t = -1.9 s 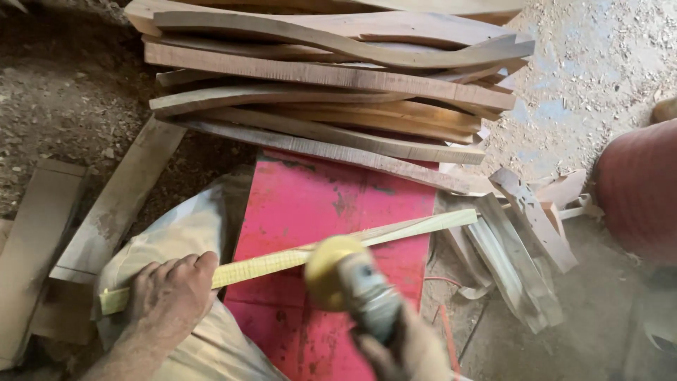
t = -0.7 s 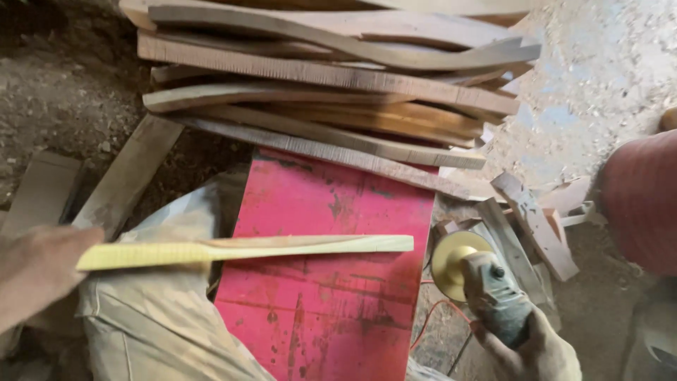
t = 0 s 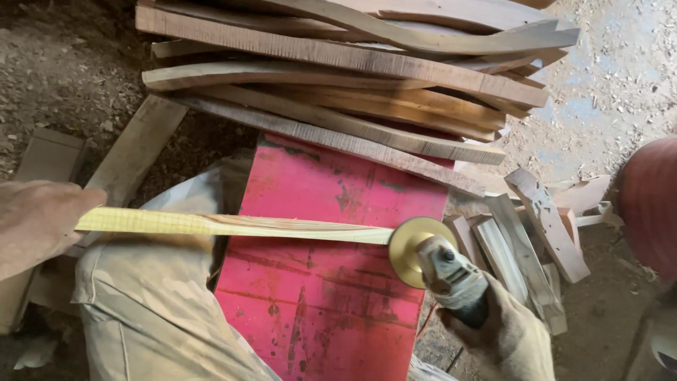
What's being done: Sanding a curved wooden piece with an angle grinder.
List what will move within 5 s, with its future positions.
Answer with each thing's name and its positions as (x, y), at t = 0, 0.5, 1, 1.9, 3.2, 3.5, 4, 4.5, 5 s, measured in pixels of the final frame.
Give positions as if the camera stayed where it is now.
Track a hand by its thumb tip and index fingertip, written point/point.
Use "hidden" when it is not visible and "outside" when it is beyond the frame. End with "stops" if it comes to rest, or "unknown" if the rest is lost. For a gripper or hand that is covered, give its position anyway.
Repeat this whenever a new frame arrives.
angle grinder with yellow sanding disc: (442, 270) (388, 273) (337, 274) (355, 265) (464, 265) (492, 265) (546, 285) (521, 300) (453, 298)
pale curved wooden strip: (227, 225) (211, 223) (248, 233) (251, 240) (235, 240) (235, 239) (240, 233) (290, 215) (285, 216)
left hand: (89, 228)/(92, 210) (102, 228)/(108, 209) (139, 231)/(157, 219) (154, 237)/(156, 233) (145, 260)/(154, 231) (144, 262)/(154, 231) (164, 255)/(154, 218) (201, 212)/(226, 181) (289, 232)/(303, 211)
right hand: (439, 311)/(472, 265) (388, 318)/(421, 263) (335, 328)/(356, 266) (347, 309)/(379, 256) (450, 304)/(493, 285) (480, 304)/(521, 288) (525, 335)/(541, 308) (510, 350)/(536, 315) (450, 346)/(478, 309)

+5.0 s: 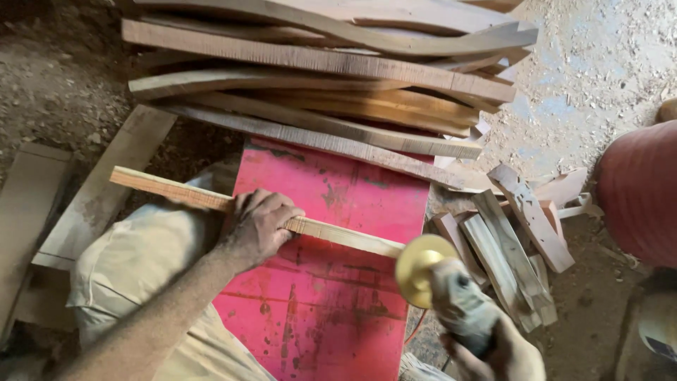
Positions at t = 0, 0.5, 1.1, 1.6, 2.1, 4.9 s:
angle grinder with yellow sanding disc: (451, 292) (393, 277) (414, 281) (458, 285) (491, 289) hidden
pale curved wooden strip: (284, 221) (283, 222) (287, 223) (285, 221) (292, 222) (334, 204)
left hand: (289, 237)/(301, 216) (284, 236)/(299, 215) (285, 236)/(300, 214) (287, 234)/(301, 213) (286, 232)/(300, 213) (271, 194)/(282, 168)
right hand: (450, 339)/(476, 301) (389, 322)/(425, 272) (405, 323)/(440, 275) (449, 322)/(481, 292) (483, 320)/(505, 311) unknown

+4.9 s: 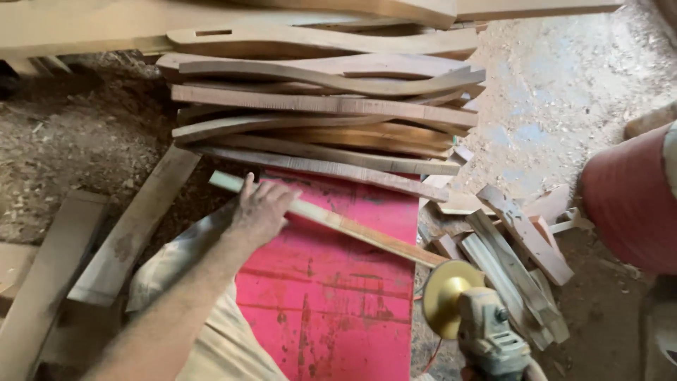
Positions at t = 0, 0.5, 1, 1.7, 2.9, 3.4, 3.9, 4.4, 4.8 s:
angle grinder with yellow sanding disc: hidden (389, 307) (386, 285) (496, 278) (461, 265) (469, 269) (455, 267) (445, 275) (457, 274)
pale curved wooden strip: (333, 221) (319, 254) (303, 255) (286, 265) (274, 272) stops
left hand: (282, 216)/(290, 194) (262, 258)/(259, 255) (247, 256)/(251, 252) (241, 277)/(245, 259) (236, 294)/(240, 268) (237, 287)/(238, 271) (235, 288)/(237, 269) (233, 285)/(237, 268) (233, 294)/(236, 269)

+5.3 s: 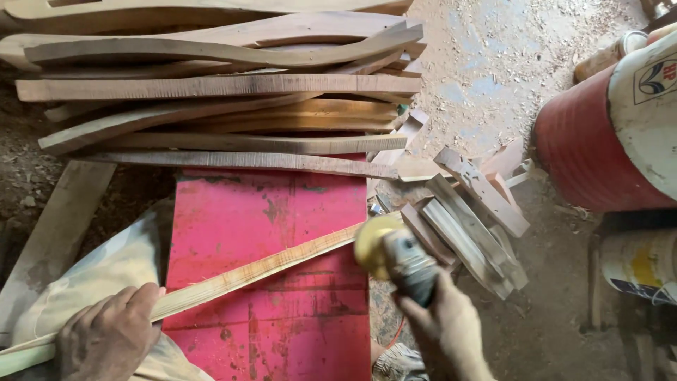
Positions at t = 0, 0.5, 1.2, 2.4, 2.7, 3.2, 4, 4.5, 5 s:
angle grinder with yellow sanding disc: (400, 259) (390, 268) (398, 268) (374, 271) (366, 275) (411, 267) (347, 287) (421, 269) (388, 279)
pale curved wooden strip: (203, 292) (203, 293) (209, 291) (209, 291) (208, 290) (209, 290) (208, 289) (210, 290) (233, 280)
left hand: (153, 322)/(151, 295) (155, 327)/(152, 294) (158, 318)/(153, 294) (152, 306)/(145, 303) (151, 307)/(147, 300) (152, 307)/(146, 298) (154, 308)/(146, 299) (153, 308)/(150, 297) (146, 329)/(132, 308)
right hand: (402, 293)/(431, 279) (397, 304)/(424, 291) (395, 301)/(423, 285) (370, 312)/(398, 295) (372, 313)/(398, 292) (400, 304)/(434, 303) (356, 329)/(376, 297) (412, 306)/(439, 296) (388, 318)/(406, 290)

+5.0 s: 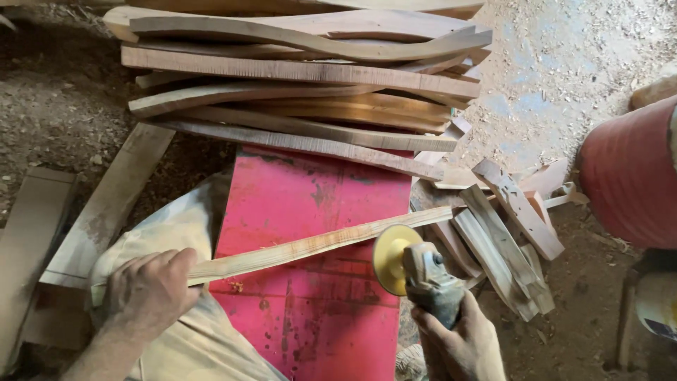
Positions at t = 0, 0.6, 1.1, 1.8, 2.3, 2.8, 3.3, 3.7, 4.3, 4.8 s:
angle grinder with yellow sanding disc: (421, 274) (358, 283) (341, 290) (344, 284) (396, 263) (413, 264) (409, 261) (369, 275) (363, 274) (357, 268)
right hand: (419, 310)/(438, 287) (351, 330)/(379, 287) (347, 331)/(375, 297) (350, 324)/(369, 285) (395, 299)/(419, 282) (402, 298)/(429, 284) (405, 298)/(424, 278) (372, 315)/(392, 288) (349, 320)/(369, 290) (346, 309)/(368, 279)

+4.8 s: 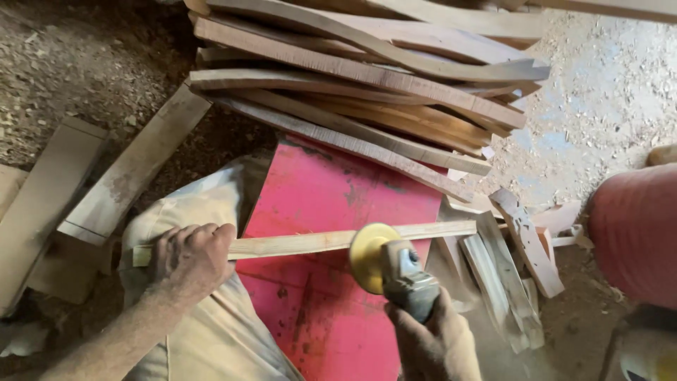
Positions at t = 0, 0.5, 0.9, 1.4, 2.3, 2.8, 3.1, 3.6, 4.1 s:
angle grinder with yellow sanding disc: (397, 270) (368, 284) (413, 276) (408, 277) (369, 284) (396, 278) (347, 292) (333, 290) (331, 298)
right hand: (384, 307)/(404, 282) (360, 332)/(385, 294) (400, 312)/(423, 295) (399, 311)/(421, 294) (370, 325)/(392, 296) (391, 321)/(409, 293) (346, 346)/(373, 297) (339, 342)/(363, 294) (340, 346)/(365, 296)

